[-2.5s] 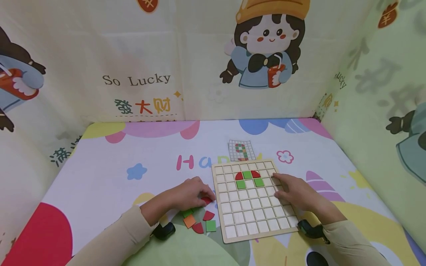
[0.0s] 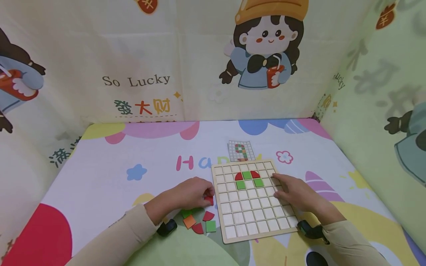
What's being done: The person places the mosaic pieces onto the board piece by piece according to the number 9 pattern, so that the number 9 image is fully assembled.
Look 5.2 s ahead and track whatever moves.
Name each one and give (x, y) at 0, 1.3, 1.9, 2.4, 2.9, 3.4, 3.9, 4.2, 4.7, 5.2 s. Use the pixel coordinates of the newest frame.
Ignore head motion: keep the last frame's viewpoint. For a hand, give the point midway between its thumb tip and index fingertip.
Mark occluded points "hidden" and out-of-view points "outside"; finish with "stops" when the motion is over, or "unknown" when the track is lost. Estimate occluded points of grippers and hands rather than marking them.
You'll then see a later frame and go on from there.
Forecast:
red quarter-circle tile: (209, 199) (237, 193) (242, 193) (248, 195) (249, 195) (246, 197) (245, 195) stops
left hand: (211, 204) (239, 196) (242, 195) (247, 195) (251, 200) (249, 201) (248, 200) (248, 198) stops

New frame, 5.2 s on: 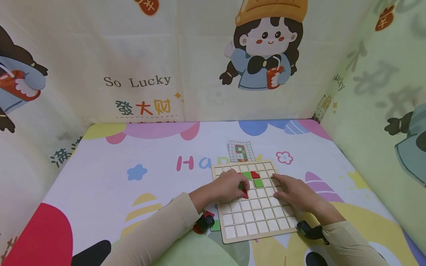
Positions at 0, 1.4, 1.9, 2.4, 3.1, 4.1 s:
left hand: (248, 196) (226, 183) (212, 183) (208, 187) (207, 190) (210, 186)

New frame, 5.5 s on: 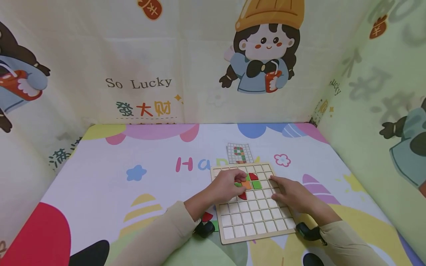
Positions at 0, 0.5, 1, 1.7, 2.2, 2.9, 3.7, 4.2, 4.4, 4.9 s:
orange square tile: (246, 185) (249, 189) (250, 192) stops
left hand: (248, 185) (251, 189) (252, 193) (253, 195) (253, 196) (257, 192) (252, 187) (229, 182) (221, 182) (209, 191)

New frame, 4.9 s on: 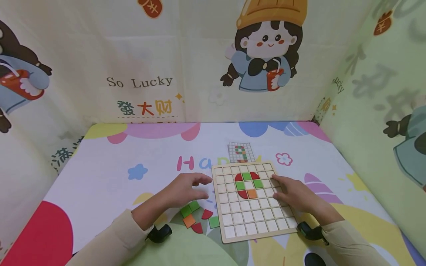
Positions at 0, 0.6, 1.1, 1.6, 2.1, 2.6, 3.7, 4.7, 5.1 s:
red quarter-circle tile: (207, 214) (207, 214) (208, 212) (208, 207) stops
green square tile: (194, 205) hidden hidden hidden hidden hidden (194, 200) (197, 194) (202, 191)
left hand: (210, 190) (210, 209) (211, 214) (211, 210) (210, 206) (204, 205) (198, 201) (200, 197) (205, 192)

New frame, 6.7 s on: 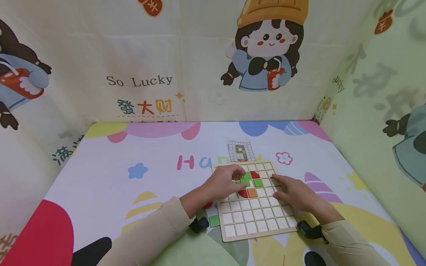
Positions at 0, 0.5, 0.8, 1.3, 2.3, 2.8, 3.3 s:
green square tile: (244, 181) (249, 181) (254, 182) (256, 181) (260, 182) (260, 186) (259, 189)
left hand: (246, 182) (252, 182) (255, 184) (260, 182) (263, 182) (262, 189) (262, 191)

